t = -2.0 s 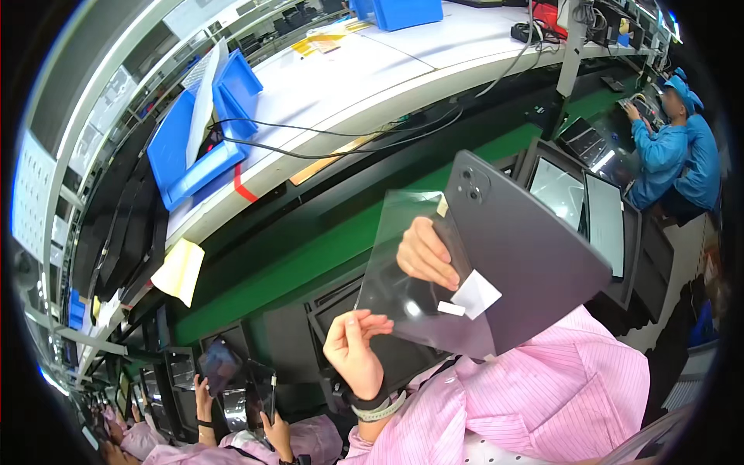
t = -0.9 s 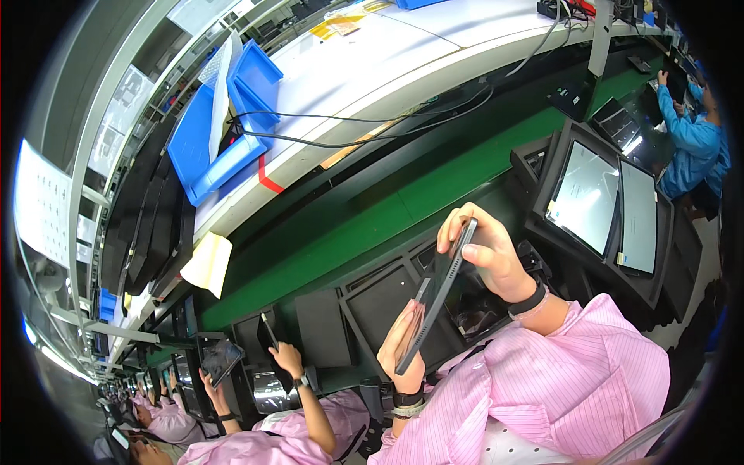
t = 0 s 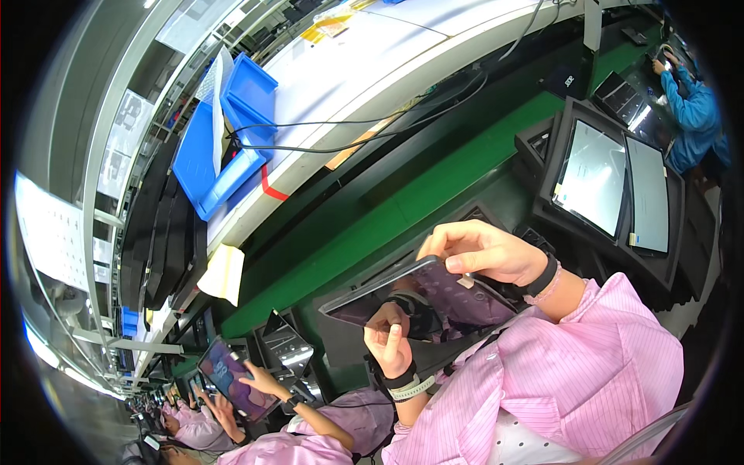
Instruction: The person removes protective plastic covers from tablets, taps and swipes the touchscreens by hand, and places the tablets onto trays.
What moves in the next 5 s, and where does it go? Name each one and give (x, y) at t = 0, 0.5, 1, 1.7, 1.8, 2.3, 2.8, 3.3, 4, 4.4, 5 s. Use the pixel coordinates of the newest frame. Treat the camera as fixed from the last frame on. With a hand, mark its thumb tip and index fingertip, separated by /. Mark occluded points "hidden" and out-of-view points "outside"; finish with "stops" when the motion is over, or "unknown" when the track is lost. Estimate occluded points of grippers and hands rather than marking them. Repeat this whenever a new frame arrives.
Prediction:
gray tablet with clear film: (418, 301) (409, 320) (361, 328) (357, 364) (367, 347) (408, 285) (396, 271) (414, 281) (427, 287) (412, 314) (407, 310)
left hand: (398, 325)/(392, 314) (391, 330)/(387, 315) (342, 330)/(354, 323) (377, 323)/(380, 326) (389, 307)/(392, 312) (376, 306)/(391, 285) (365, 299)/(371, 282) (389, 295)/(376, 278) (385, 310)/(402, 286) (374, 323)/(388, 316) (397, 315)/(376, 315)
right hand: (445, 264)/(435, 265) (430, 293)/(417, 291) (462, 344)/(449, 330) (425, 284)/(430, 291) (434, 271)/(439, 278) (456, 206)/(450, 227) (467, 293)/(479, 316) (446, 251)/(439, 225) (447, 260)/(442, 244) (427, 298)/(427, 283) (451, 300)/(436, 284)

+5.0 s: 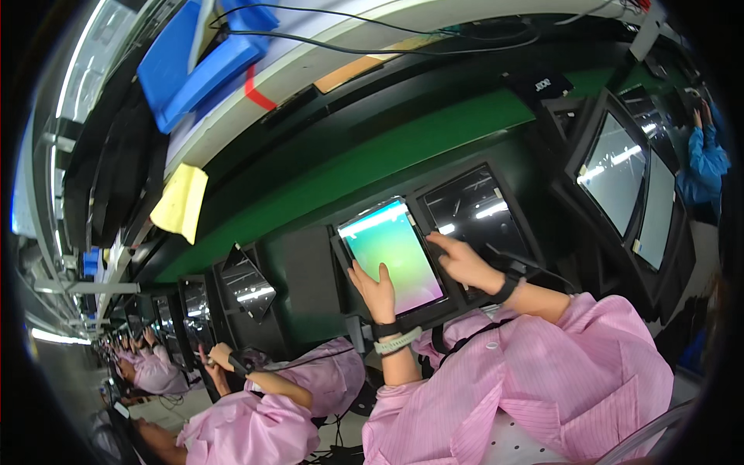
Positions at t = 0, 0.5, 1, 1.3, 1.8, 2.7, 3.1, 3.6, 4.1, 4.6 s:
gray tablet with clear film: (474, 221) (477, 223) (480, 225) (486, 228) (511, 194) (525, 237) (523, 231) (486, 218) stops
left hand: (378, 264)/(354, 261) (479, 255)/(453, 228) (470, 241)/(444, 232) (478, 228)/(466, 218) (498, 235)/(488, 230) (424, 300)/(412, 297) (427, 310)/(407, 302) (405, 220)/(384, 204) (401, 203)/(390, 198) (381, 259)/(357, 246)
right hand: (444, 257)/(429, 236) (519, 247)/(526, 222) (521, 245)/(527, 228) (522, 240)/(530, 224) (535, 164)/(517, 179) (556, 193)/(554, 211) (557, 189)/(548, 204) (520, 184)/(515, 202) (514, 195)/(512, 207) (514, 196)/(514, 208)

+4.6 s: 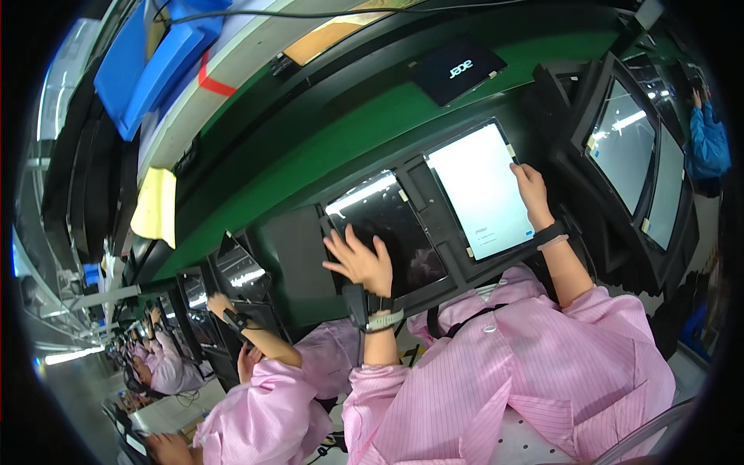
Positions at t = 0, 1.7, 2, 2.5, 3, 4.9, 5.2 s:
gray tablet with clear film: (387, 236) (365, 242) (351, 220) (334, 179) (319, 166) (314, 182) (312, 186)
left hand: (374, 238)/(347, 227) (325, 280)/(334, 263) (285, 250)/(300, 239) (258, 198)/(275, 177) (262, 198)/(274, 173) (260, 217)/(282, 186) (258, 226)/(283, 190)
right hand: (513, 164)/(514, 176) (377, 135)/(359, 141) (362, 135)/(354, 125) (358, 92)/(350, 88) (349, 79)/(339, 77) (349, 92)/(327, 114) (347, 94)/(324, 118)

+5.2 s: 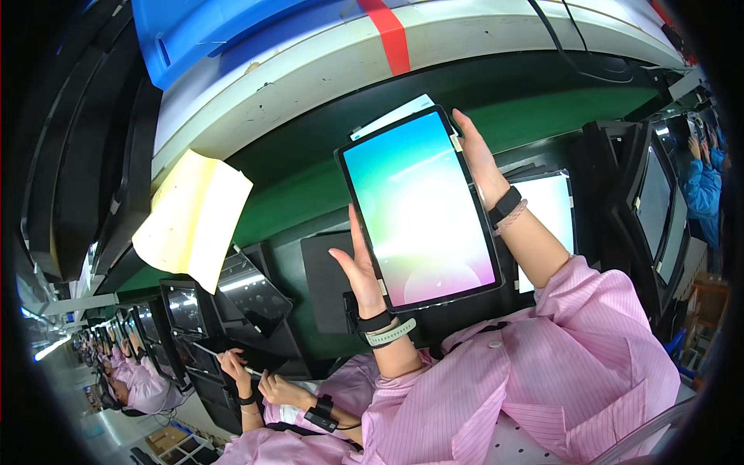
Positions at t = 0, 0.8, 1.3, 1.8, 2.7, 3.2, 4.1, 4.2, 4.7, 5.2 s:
gray tablet with clear film: (418, 212) (443, 276) (445, 268) (458, 267) stops
gray tablet with clear film: (541, 227) (541, 227) (541, 227) (535, 230) (567, 258) (655, 254) (627, 260) (623, 246) (601, 255) (595, 256)
left hand: (329, 251)/(355, 207) (397, 291)/(397, 263) (433, 292)/(406, 274) (511, 224)/(488, 213) (518, 272)/(513, 274) (582, 253)/(587, 254) (582, 337)/(567, 317) (578, 324)/(565, 299) (529, 296)/(532, 274) (521, 293)/(511, 278)
right hand: (453, 112)/(426, 131) (469, 207)/(454, 216) (543, 223)/(547, 207) (562, 221)/(559, 218) (571, 228)/(561, 232) (644, 198)/(630, 212) (627, 199)/(605, 206) (622, 194)/(600, 203) (643, 199)/(617, 188) (641, 204)/(622, 208)

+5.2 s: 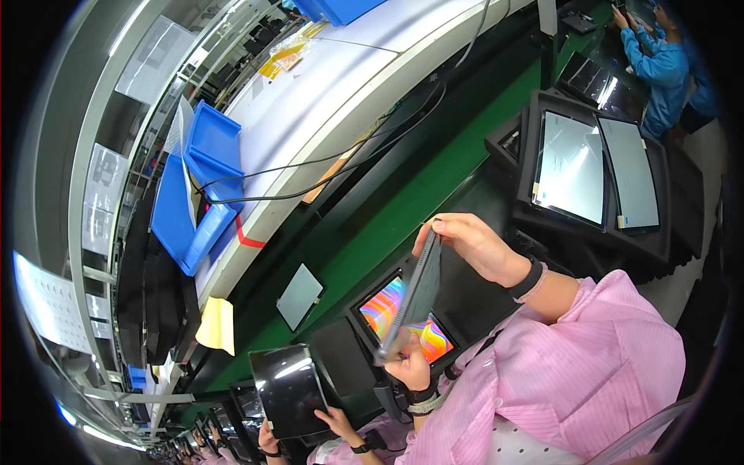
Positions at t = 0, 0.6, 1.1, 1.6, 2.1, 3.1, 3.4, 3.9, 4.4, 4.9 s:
gray tablet with clear film: (415, 291) (427, 302) (379, 308) (384, 309) (393, 334) (409, 260) (396, 270) (440, 280) (459, 284) (452, 281)
left hand: (414, 337)/(399, 328) (414, 323)/(410, 309) (369, 331)/(371, 312) (366, 329)/(374, 311) (421, 305)/(425, 311) (401, 296)/(413, 280) (388, 301)/(392, 287) (418, 294)/(420, 284) (415, 289)/(440, 277) (395, 295)/(419, 276)
right hand: (437, 223)/(418, 241) (457, 222)/(432, 226) (468, 294)/(450, 280) (470, 292)/(469, 289) (458, 286)/(460, 293) (448, 318)/(451, 315) (484, 318)/(490, 319) (470, 243)/(457, 240) (443, 261)/(425, 247) (481, 250)/(461, 230)

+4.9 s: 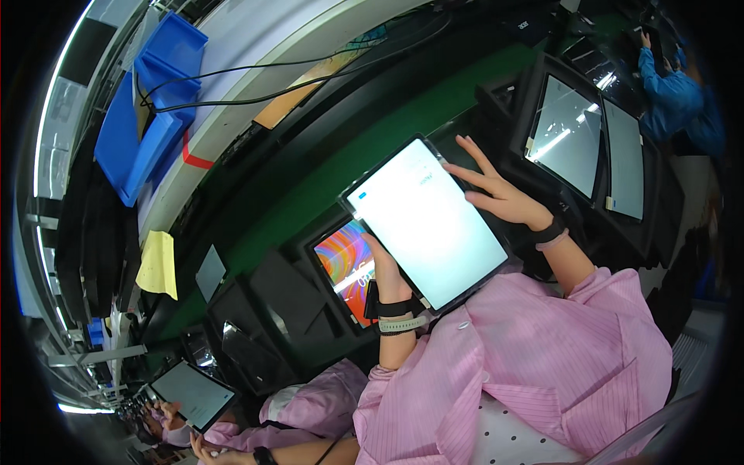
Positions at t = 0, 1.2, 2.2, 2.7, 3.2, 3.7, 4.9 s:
gray tablet with clear film: (355, 270) (355, 270) (355, 270) (355, 270) (355, 270) (355, 270) (296, 213)
gray tablet with clear film: (428, 224) (429, 231) (436, 222) (437, 224) (437, 224) (437, 224) (384, 173)
black foam two-slot tray: (398, 253) (398, 253) (398, 253) (398, 253) (398, 253) (398, 253) (336, 193)
left hand: (363, 231)/(390, 214) (372, 231)/(390, 217) (391, 221)/(404, 218) (395, 272)/(401, 246) outside outside (276, 273)/(276, 279)
right hand: (469, 195)/(450, 169) (393, 220)/(378, 190) (467, 205)/(465, 199) (483, 214)/(476, 204) (485, 211)/(480, 209) (495, 215)/(490, 213) (438, 159)/(443, 152)

